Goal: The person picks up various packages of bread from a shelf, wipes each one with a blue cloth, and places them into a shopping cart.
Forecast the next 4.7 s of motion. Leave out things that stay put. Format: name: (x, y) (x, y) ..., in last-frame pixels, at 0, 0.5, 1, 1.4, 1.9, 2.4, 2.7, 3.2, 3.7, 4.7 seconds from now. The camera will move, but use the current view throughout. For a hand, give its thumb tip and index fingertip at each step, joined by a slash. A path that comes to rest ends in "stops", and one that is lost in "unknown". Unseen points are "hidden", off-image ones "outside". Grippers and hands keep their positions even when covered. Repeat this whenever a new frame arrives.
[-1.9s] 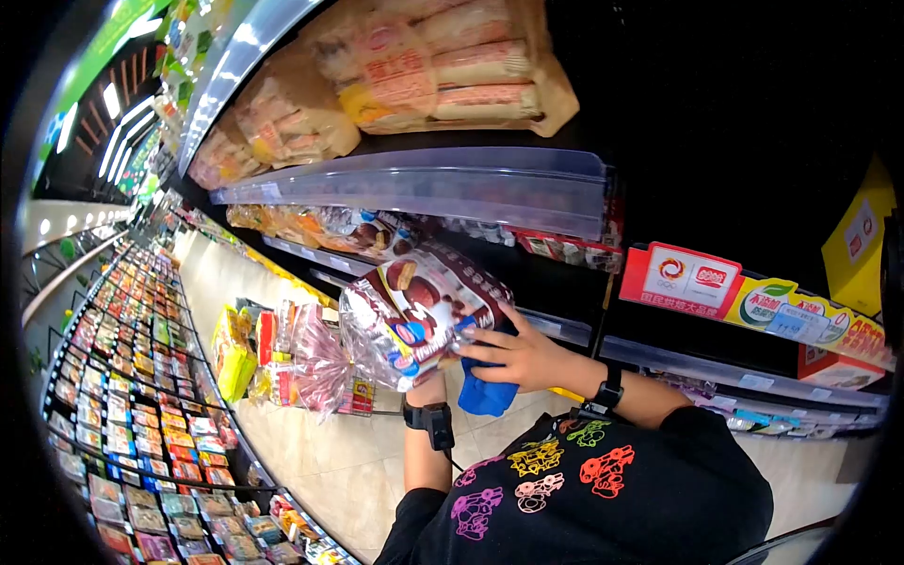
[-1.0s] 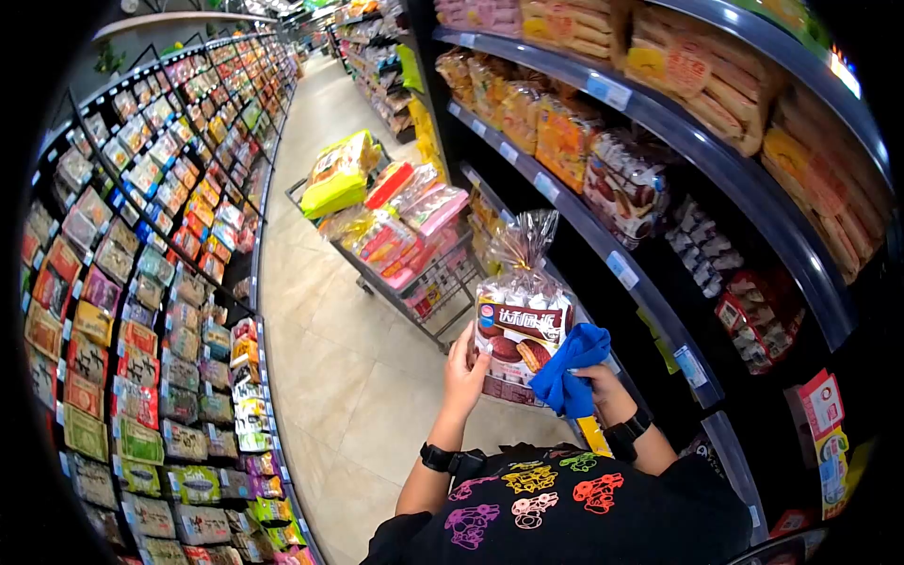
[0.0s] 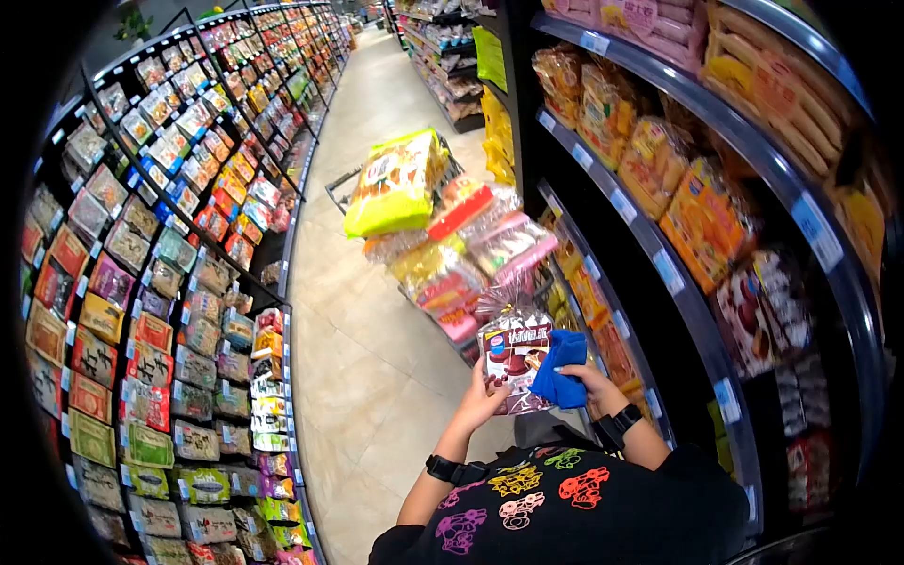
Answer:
brown and white chocolate pie bag: (517, 360) (491, 244) (486, 248) stops
blue cloth: (562, 369) (541, 225) (520, 228) (519, 293) (524, 323) (522, 323) (522, 324) (522, 322) (517, 343) (470, 393)
loaded shopping cart: (449, 261) (449, 261) (449, 261) (449, 261) (440, 250) (439, 248) (439, 243) (440, 243) (438, 255) (411, 283)
left hand: (509, 388)/(485, 357) (506, 261)/(469, 225) (496, 260)/(470, 234) (497, 302)/(495, 295) (489, 343)/(477, 333) (488, 345)/(476, 337) (488, 342)/(477, 334) (485, 346)/(475, 340) (474, 376)/(459, 352) (454, 512)/(462, 518)
right hand: (560, 371)/(554, 355) (538, 229)/(534, 198) (524, 237)/(527, 219) (526, 298)/(517, 282) (528, 326)/(526, 301) (522, 324)/(526, 304) (522, 324)/(524, 301) (522, 324)/(523, 300) (519, 347)/(515, 321) (479, 397)/(474, 368)

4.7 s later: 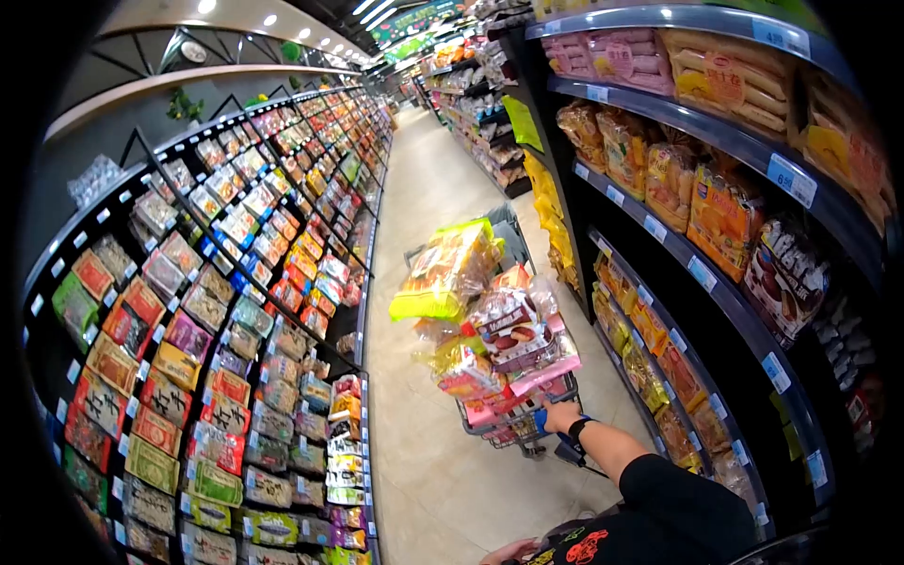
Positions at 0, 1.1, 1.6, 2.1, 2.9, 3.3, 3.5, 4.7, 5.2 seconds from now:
brown and white chocolate pie bag: (785, 280) (785, 280) (785, 280) (785, 280) (771, 283) (767, 289) (759, 294) (657, 362) (576, 508)
blue cloth: (544, 421) (589, 451) (745, 397) (825, 337) (810, 332) (803, 338) (792, 348) (714, 395) (621, 496)
loaded shopping cart: (484, 332) (507, 358) (510, 350) stops
left hand: (530, 538)/(539, 545) (554, 513)/(557, 517) (640, 435)/(647, 434) (729, 311)/(729, 290) (738, 266)/(739, 253) (733, 267)/(742, 257) (731, 269)/(748, 261) (623, 398)/(601, 365) (564, 513)/(553, 495)
right hand: (552, 423)/(546, 398) (594, 457)/(582, 432) (735, 402)/(755, 379) (817, 336)/(839, 317) (798, 343)/(827, 297) (787, 355)/(819, 304) (782, 369)/(807, 315) (698, 397)/(711, 353) (606, 491)/(599, 494)

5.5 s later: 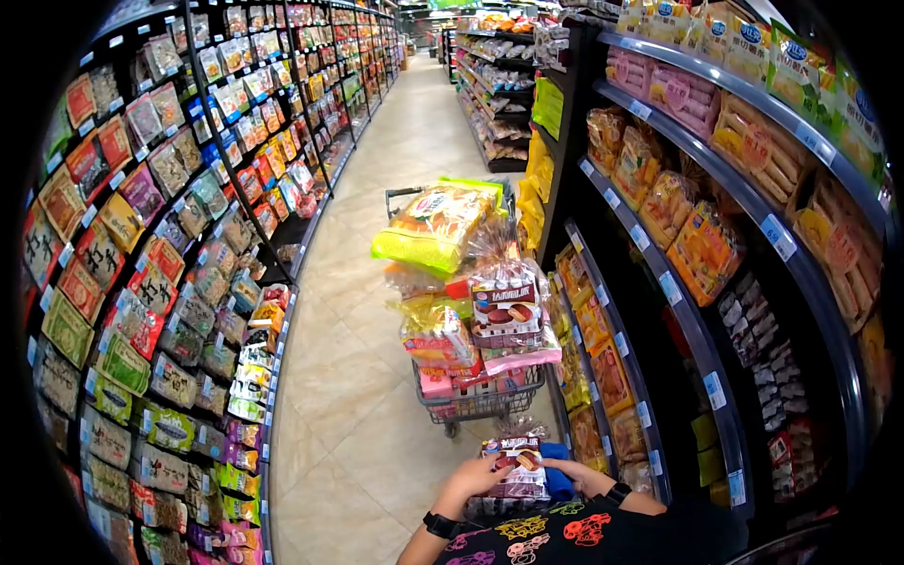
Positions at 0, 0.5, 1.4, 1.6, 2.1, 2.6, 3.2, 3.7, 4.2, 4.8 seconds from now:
brown and white chocolate pie bag: (511, 472) (502, 445) (495, 431) (498, 435) (506, 435) (553, 364) (572, 217) (511, 215) (504, 225) (498, 227)
blue cloth: (557, 470) (557, 445) (558, 435) (560, 442) (568, 443) (608, 385) (613, 239) (553, 224) (546, 233) (539, 230)
left hand: (511, 470)/(501, 458) (467, 436)/(444, 411) (471, 444)/(470, 419) (473, 444)/(472, 419) (481, 446)/(479, 420) (510, 399)/(502, 366) (546, 257)/(534, 219) (491, 245)/(473, 228) (478, 258)/(461, 248) (474, 260)/(464, 246)
right hand: (541, 462)/(533, 466) (541, 447)/(532, 443) (538, 444)/(533, 421) (540, 446)/(536, 425) (549, 449)/(546, 428) (589, 388)/(593, 361) (593, 246)/(608, 218) (541, 234)/(540, 210) (537, 241)/(531, 221) (531, 236)/(526, 220)

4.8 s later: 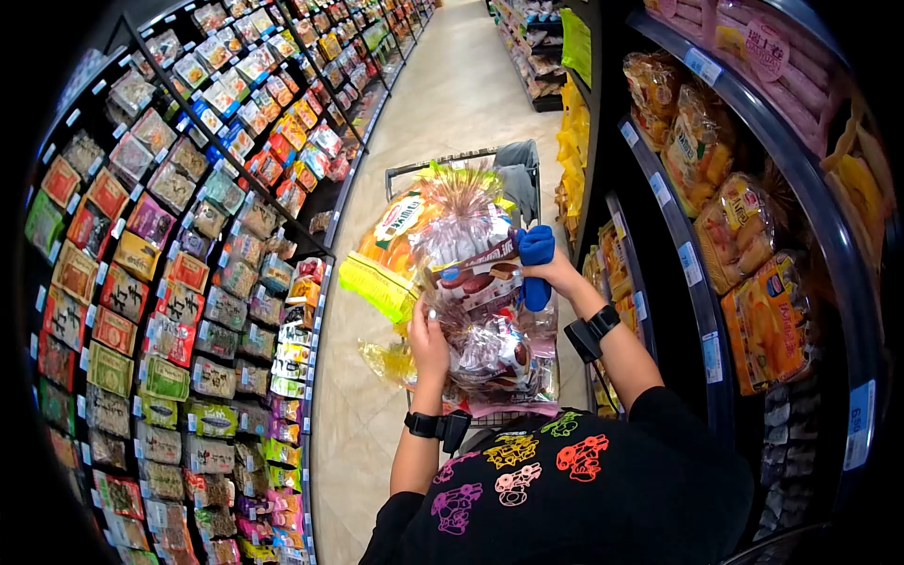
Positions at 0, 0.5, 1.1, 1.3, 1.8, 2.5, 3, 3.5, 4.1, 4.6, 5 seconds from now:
blue cloth: (535, 260) (540, 261) (570, 294) (567, 351) (434, 493) (507, 553) (511, 545) (514, 547) (513, 552) (521, 546) (555, 551)
left hand: (433, 318)/(423, 296) (428, 316)/(422, 294) (408, 353)/(395, 331) (414, 402)/(404, 379) (445, 498)/(441, 473) outside/(519, 549) (518, 549)/(524, 525) (511, 529)/(524, 520) (523, 558)/(531, 537) (530, 532)/(532, 515) (564, 563)/(567, 549)
right hand: (521, 272)/(520, 242) (527, 266)/(526, 241) (562, 294)/(571, 276) (552, 353)/(572, 327) (430, 514)/(444, 488) outside/(505, 527) (497, 564)/(517, 535) (511, 557)/(526, 545) (530, 546)/(526, 535) outside/(544, 555) (529, 563)/(543, 541)

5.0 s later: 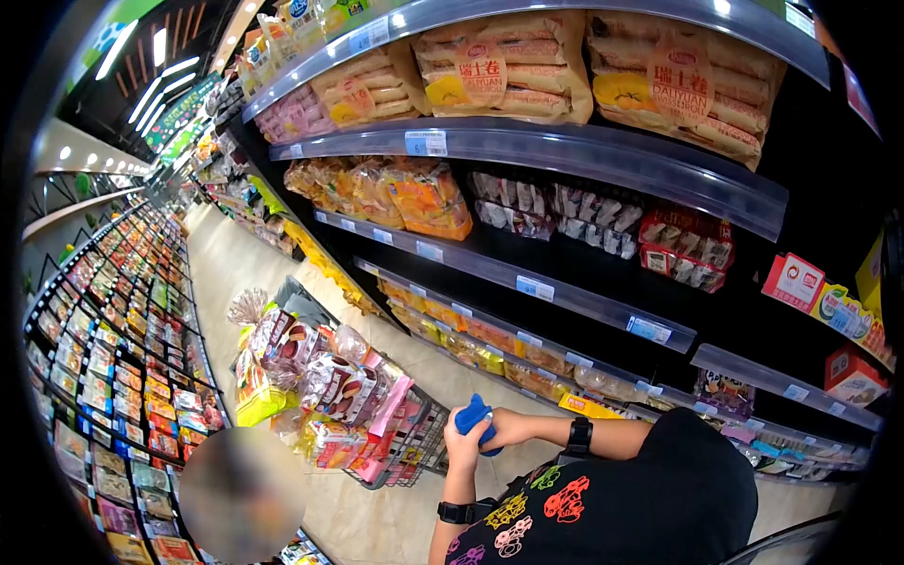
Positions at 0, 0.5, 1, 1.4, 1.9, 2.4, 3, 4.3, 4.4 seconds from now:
orange egg pie bag: (429, 198) (429, 198) (429, 198) (429, 198) (429, 198) (429, 198) (429, 198) (424, 218) (424, 215)
blue cloth: (476, 422) (460, 403) (440, 416) (467, 444) (478, 432) (511, 368) (447, 293) (422, 254) (421, 258)
left hand: (486, 418)/(474, 410) (474, 400)/(447, 394) (450, 409)/(429, 402) (444, 447)/(451, 427) (446, 400)/(472, 412) (487, 344)/(502, 348) (402, 276)/(422, 269) (412, 229)/(427, 220) (415, 233)/(431, 224)
right hand: (482, 451)/(470, 431) (486, 420)/(476, 390) (468, 437)/(455, 419) (505, 461)/(484, 469) (504, 455)/(487, 457) (512, 395)/(493, 340) (452, 310)/(452, 286) (439, 260)/(417, 238) (440, 265)/(415, 243)

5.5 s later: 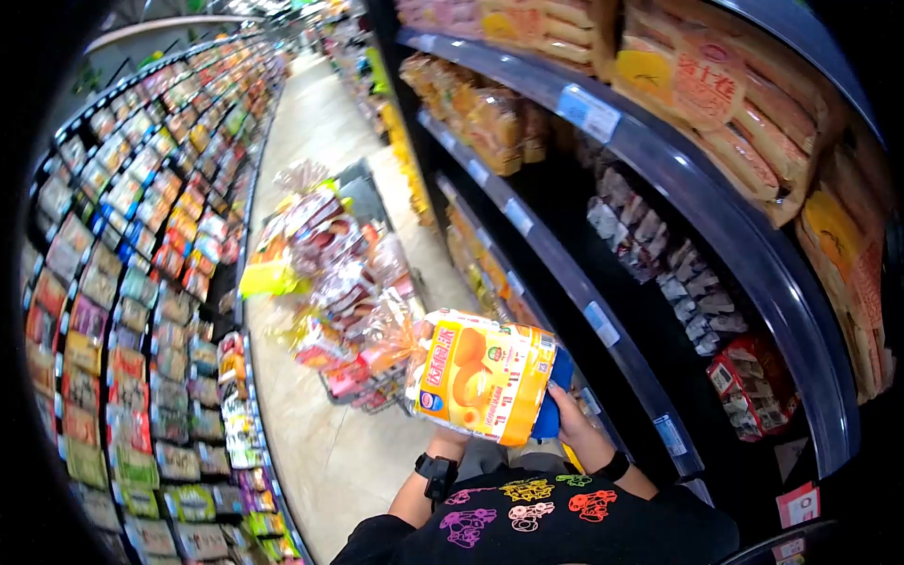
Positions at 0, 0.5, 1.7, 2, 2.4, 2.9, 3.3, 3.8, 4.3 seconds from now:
orange egg pie bag: (484, 377) (433, 423) (406, 433) (414, 434) (411, 436) (387, 451) (360, 464) (328, 460) (255, 364)
blue cloth: (554, 393) (503, 451) (470, 457) (477, 459) (470, 461) (462, 449) (425, 471) (375, 461) (288, 339)
left hand: (444, 379)/(467, 362) (389, 430)/(410, 410) (379, 442)/(396, 424) (384, 440)/(400, 423) (382, 443)/(397, 427) (345, 441)/(362, 429) (313, 453)/(333, 444) (288, 444)/(308, 438) (217, 369)/(233, 375)
right hand: (546, 383)/(536, 369) (479, 405)/(457, 407) (442, 412)/(424, 416) (449, 413)/(430, 416) (446, 409)/(428, 412) (431, 428)/(428, 430) (396, 460)/(394, 458) (351, 458)/(349, 435) (283, 364)/(284, 324)

